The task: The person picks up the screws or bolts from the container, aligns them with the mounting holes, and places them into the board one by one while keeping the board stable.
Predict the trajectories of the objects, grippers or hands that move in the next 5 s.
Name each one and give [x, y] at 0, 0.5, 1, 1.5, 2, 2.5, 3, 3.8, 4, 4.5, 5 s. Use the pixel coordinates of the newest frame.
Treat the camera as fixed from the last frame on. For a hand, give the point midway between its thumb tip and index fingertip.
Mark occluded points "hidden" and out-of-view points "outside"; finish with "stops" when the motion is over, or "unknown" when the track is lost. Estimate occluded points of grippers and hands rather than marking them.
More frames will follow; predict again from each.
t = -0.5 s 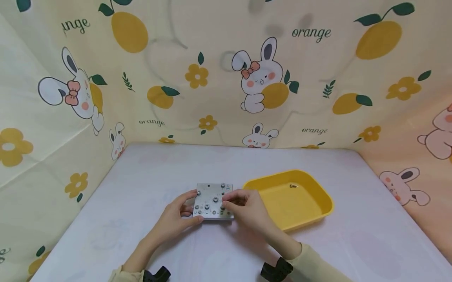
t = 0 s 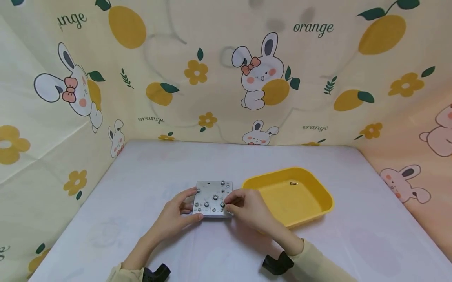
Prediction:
small dark metal screw: [293, 183] [293, 183] [293, 183] [293, 183] [293, 183] [293, 183] [291, 185] [287, 186] [287, 187] [286, 188] [281, 193]
right hand: [229, 206] [230, 209] [231, 209] [231, 210] [237, 204] [289, 173] [294, 181] [293, 189] [292, 190] [290, 190] [286, 194]

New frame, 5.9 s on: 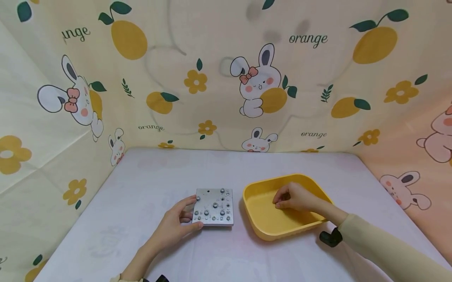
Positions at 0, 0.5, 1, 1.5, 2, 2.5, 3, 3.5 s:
small dark metal screw: [275, 204] [276, 207] [272, 194] [231, 190] [221, 192] [220, 195] stops
right hand: [279, 205] [282, 206] [276, 197] [236, 187] [226, 191] stops

